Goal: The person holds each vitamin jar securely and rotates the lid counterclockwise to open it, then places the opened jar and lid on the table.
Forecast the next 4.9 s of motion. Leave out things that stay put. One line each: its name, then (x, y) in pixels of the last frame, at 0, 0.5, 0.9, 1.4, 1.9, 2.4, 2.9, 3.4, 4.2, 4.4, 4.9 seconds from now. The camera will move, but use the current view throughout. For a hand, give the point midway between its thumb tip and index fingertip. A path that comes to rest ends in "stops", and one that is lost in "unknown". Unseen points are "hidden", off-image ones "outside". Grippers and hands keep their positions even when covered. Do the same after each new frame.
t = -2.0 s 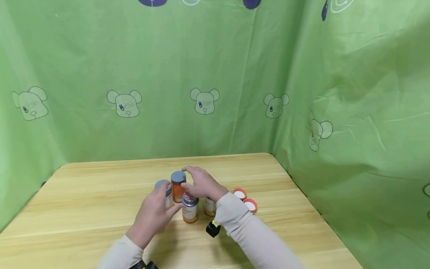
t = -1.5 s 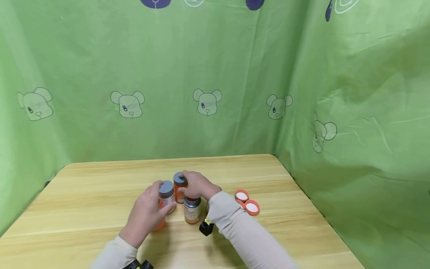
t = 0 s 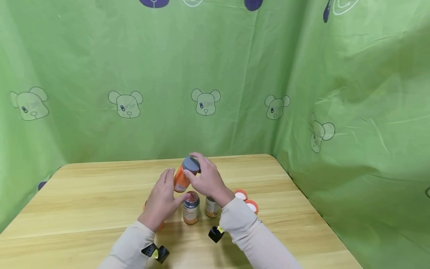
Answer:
orange vitamin jar: (183, 179) (185, 188) (188, 195) (194, 206) (195, 208) (196, 210) (198, 212) stops
gray lid with orange inside: (191, 164) (193, 172) (197, 180) (202, 192) (204, 194) (206, 197) stops
left hand: (193, 181) (202, 186) (203, 193) (207, 203) (207, 206) (209, 207) (210, 209) stops
right hand: (198, 162) (200, 169) (203, 176) (205, 189) (207, 193) (208, 194) (210, 194) stops

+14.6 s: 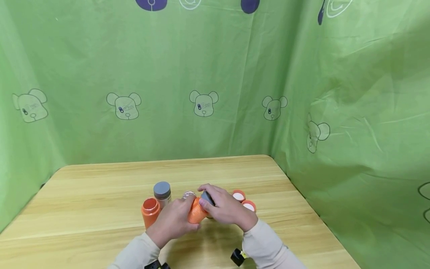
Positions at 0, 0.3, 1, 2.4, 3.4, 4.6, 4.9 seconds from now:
orange vitamin jar: (197, 213) (197, 213) (191, 211) (176, 213) (177, 219) (174, 216) (174, 216)
gray lid with orange inside: (208, 199) (208, 199) (213, 195) (225, 192) (222, 195) stops
left hand: (209, 210) (209, 210) (203, 210) (192, 213) (193, 212) (178, 199) (179, 198)
right hand: (209, 194) (208, 195) (217, 191) (235, 194) (232, 187) (170, 190) (170, 191)

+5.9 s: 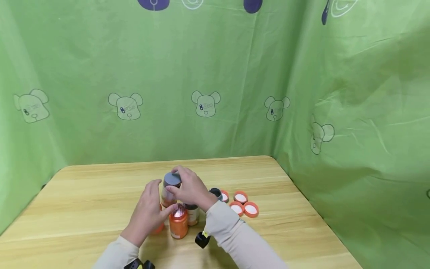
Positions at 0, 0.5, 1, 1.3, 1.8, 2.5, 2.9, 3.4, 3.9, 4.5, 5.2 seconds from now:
gray vitamin jar with white label: (169, 195) (173, 189) (182, 203) (193, 220) (200, 230) (200, 228) stops
gray jar lid: (172, 179) (179, 174) (189, 187) (198, 201) (206, 214) stops
left hand: (180, 192) (187, 184) (198, 199) (210, 214) (217, 224) stops
right hand: (180, 178) (187, 174) (195, 186) (204, 200) (211, 212) stops

